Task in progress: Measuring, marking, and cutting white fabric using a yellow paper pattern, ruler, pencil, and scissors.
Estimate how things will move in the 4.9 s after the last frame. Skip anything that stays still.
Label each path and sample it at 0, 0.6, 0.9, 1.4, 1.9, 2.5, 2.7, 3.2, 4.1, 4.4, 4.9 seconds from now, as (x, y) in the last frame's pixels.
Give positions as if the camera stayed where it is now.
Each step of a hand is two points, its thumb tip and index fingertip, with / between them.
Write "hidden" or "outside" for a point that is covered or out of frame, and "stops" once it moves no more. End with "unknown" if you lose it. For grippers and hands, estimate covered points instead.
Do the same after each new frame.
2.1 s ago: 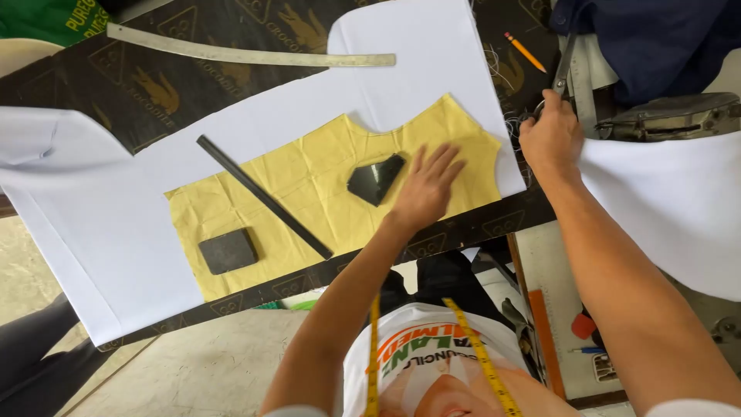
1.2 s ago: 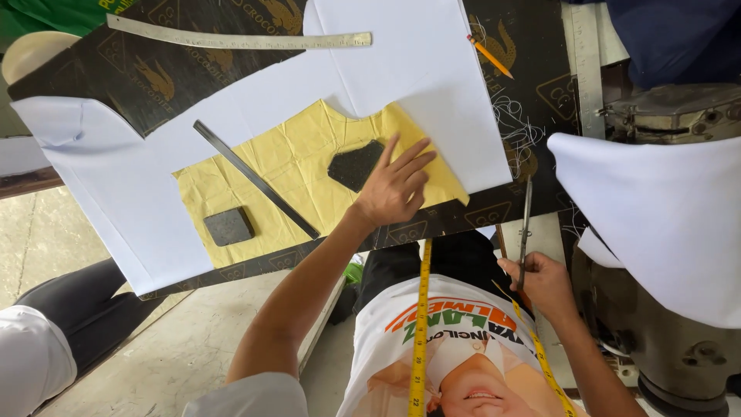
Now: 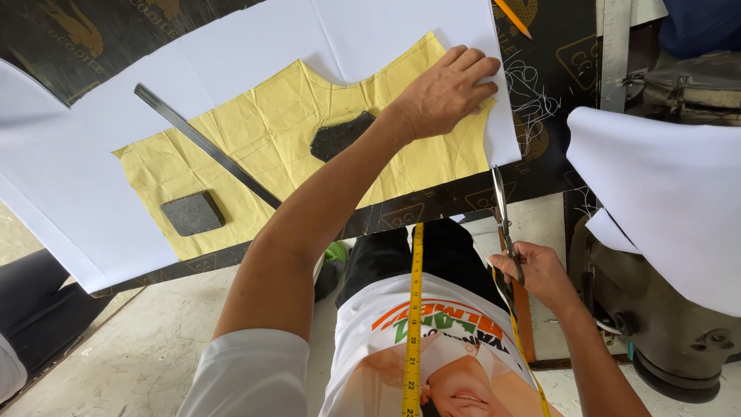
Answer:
metal tailor scissors: (505, 222) (505, 224) (504, 218) (508, 207) (508, 206) (502, 193) (498, 181) (492, 170) (486, 155) (485, 155) (510, 188)
yellow paper pattern: (295, 151) (296, 151) (290, 153) (280, 154) stops
left hand: (480, 110)/(492, 88) (492, 96)/(485, 89) (437, 146)/(430, 139) (479, 159)/(476, 99) (481, 164)/(476, 98) (480, 162)/(477, 97) (480, 162)/(476, 97) (479, 160)/(478, 96) (478, 153)/(479, 96) (476, 152)/(479, 97) (424, 124)/(417, 79)
right hand: (492, 258)/(508, 274) (492, 262)/(504, 274) (491, 252)/(501, 266) (490, 241)/(506, 251) (492, 239)/(515, 261) (482, 225)/(504, 244) (475, 213)/(492, 233) (468, 199)/(475, 219) (457, 174)/(454, 202) (458, 172)/(450, 200) (496, 222)/(511, 253)

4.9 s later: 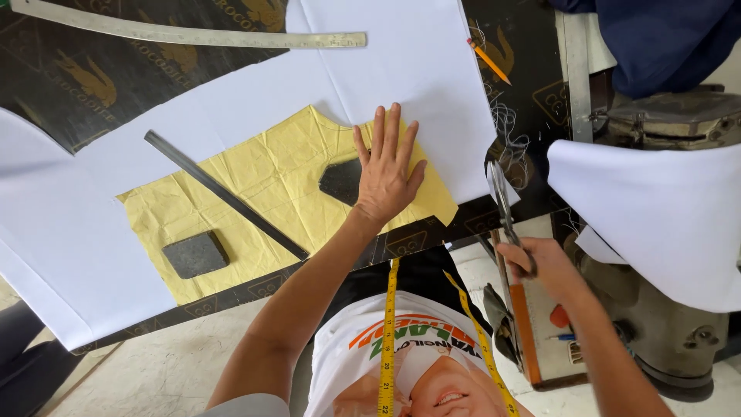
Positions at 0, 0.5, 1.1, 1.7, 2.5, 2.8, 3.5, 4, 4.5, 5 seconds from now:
metal tailor scissors: (505, 214) (509, 196) (513, 189) (514, 184) (511, 174) (511, 174) (500, 160) (490, 149) (479, 137) (470, 124)
yellow paper pattern: (284, 197) (284, 197) (286, 197) (279, 197) (265, 198) stops
left hand: (424, 160)/(417, 123) (454, 158)/(431, 121) (451, 138)/(457, 138) (455, 133)/(453, 139) (457, 161)/(445, 139) (457, 161)/(448, 136) stops
right hand: (497, 245)/(513, 273) (506, 225)/(530, 244) (505, 220)/(538, 238) (509, 220)/(535, 232) (504, 207)/(528, 216) (505, 209)/(535, 221) (493, 197)/(519, 206) (483, 186)/(512, 197) (472, 172)/(504, 184) (465, 162)/(497, 172)

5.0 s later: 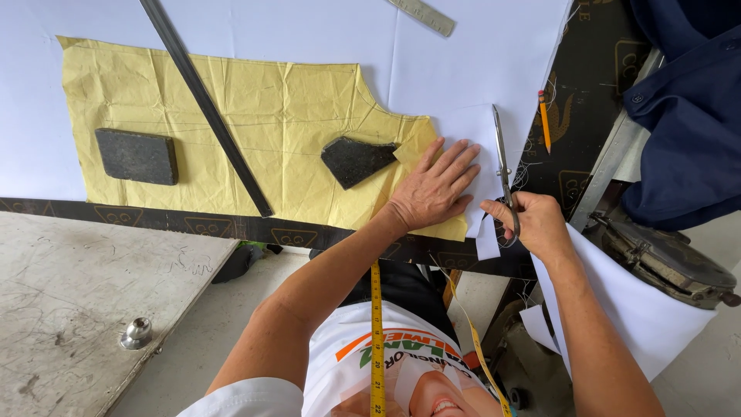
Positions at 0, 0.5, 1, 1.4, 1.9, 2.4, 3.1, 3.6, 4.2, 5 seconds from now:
metal tailor scissors: (504, 171) (502, 162) (500, 163) (508, 182) (502, 231) (523, 199) (552, 175) (550, 129) (554, 105) (508, 119)
yellow paper pattern: (269, 139) (269, 139) (269, 139) (269, 139) (259, 150) (274, 143) (249, 134) (247, 142) stops
left hand: (471, 196)/(477, 167) (470, 196)/(477, 167) (471, 197)/(479, 169) (369, 120)/(360, 87) (300, 102)/(309, 100) (436, 133)/(463, 92) (442, 193)/(427, 159) (459, 184)/(454, 159) (471, 193)/(464, 155) (468, 190)/(468, 154)
right hand: (481, 204)/(503, 227) (478, 195)/(500, 218) (475, 194)/(500, 217) (495, 213)/(516, 240) (475, 258)/(485, 286) (500, 230)/(522, 263) (561, 211)/(593, 219) (563, 159)/(582, 168) (567, 140)/(596, 134) (494, 153)/(519, 178)

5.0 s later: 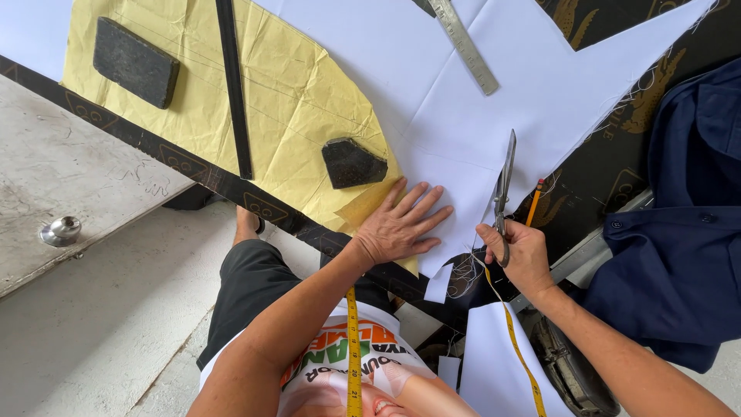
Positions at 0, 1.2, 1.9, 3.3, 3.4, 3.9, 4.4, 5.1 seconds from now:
metal tailor scissors: (501, 197) (559, 171) (533, 173) (499, 171) (493, 172) (484, 175) (471, 174) (440, 169)
yellow paper pattern: (252, 98) (252, 98) (252, 98) (252, 98) (252, 98) (258, 118) (253, 107) (243, 89)
left hand: (440, 240)/(454, 210) (439, 243)/(449, 209) (440, 242)/(450, 207) (438, 240)/(442, 202) (434, 215)/(438, 186) (361, 106)/(357, 121) (355, 101)/(354, 106) (355, 98)/(366, 77)
right hand: (476, 221)/(488, 252) (588, 214)/(629, 184) (543, 215)/(562, 220) (511, 212)/(563, 194) (500, 214)/(555, 194) (489, 217)/(539, 207) (472, 217)/(525, 202) (433, 212)/(479, 213)

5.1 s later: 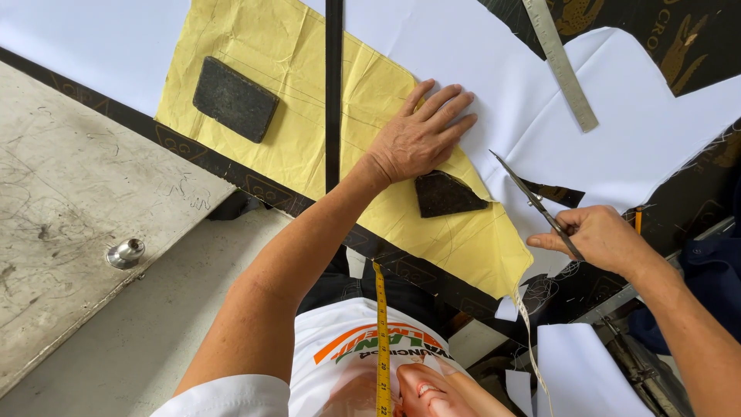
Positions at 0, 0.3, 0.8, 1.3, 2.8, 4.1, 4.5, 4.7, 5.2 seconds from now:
metal tailor scissors: (535, 202) (523, 203) (502, 196) (491, 189) (474, 169) (579, 128) (693, 103) (730, 109) (696, 129)
curved metal ruler: (559, 64) (559, 64) (559, 64) (559, 64) (559, 64) (559, 64) (571, 34) (605, 44) outside
white fabric offcut: (614, 133) (614, 133) (614, 133) (614, 133) (614, 133) (627, 139) (665, 114) (673, 125) (637, 145)
left hand: (456, 135)/(473, 117) (456, 135)/(471, 118) (455, 138)/(475, 114) (455, 138)/(476, 114) (454, 139)/(479, 115) (454, 140)/(479, 113) (459, 141)/(476, 118) (457, 145)/(475, 118) (254, 66)/(230, 23)
right hand: (527, 243)/(580, 246) (518, 240)/(538, 258) (486, 231)/(504, 254) (469, 217)/(480, 244) (449, 185)/(443, 214) (524, 148)/(529, 180) (640, 117)/(639, 148) (665, 128)/(672, 161) (578, 203)/(560, 212)

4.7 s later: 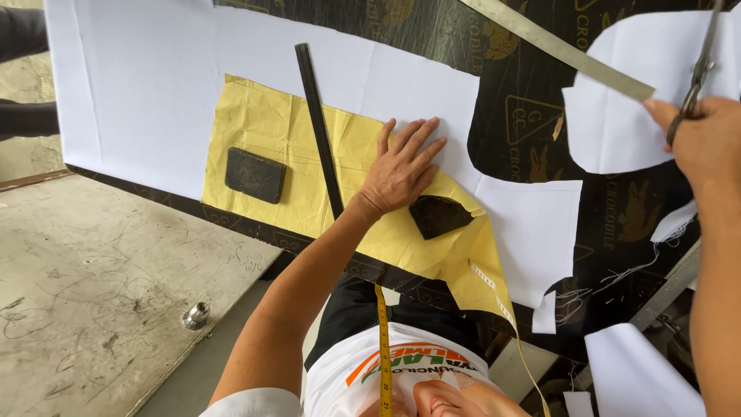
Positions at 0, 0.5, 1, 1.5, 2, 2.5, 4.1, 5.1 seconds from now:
metal tailor scissors: (700, 70) (676, 96) (653, 121) stops
yellow paper pattern: (347, 180) (347, 180) (403, 194) stops
curved metal ruler: (556, 47) (528, 19) stops
orange pencil: hidden hidden hidden hidden hidden hidden (690, 200) (459, 166)
yellow tape measure: (384, 351) (384, 351) (384, 351) (384, 351) (269, 277) (291, 314) (478, 277) (413, 256)
white fabric offcut: (643, 98) (618, 122) stops
left hand: (436, 165)/(444, 139) (263, 142)/(241, 117) (226, 130)/(206, 91) (197, 161)/(196, 170) (293, 181)/(316, 182) (315, 274)/(329, 274) (442, 156)/(452, 140) (455, 145)/(450, 119)
right hand: (644, 103)/(665, 131) (577, 193)/(566, 205) (467, 250)/(495, 231) (413, 257)/(407, 270) (306, 276)/(297, 287) (341, 216)/(346, 185) (642, 206)/(648, 193) (446, 176)/(441, 193)

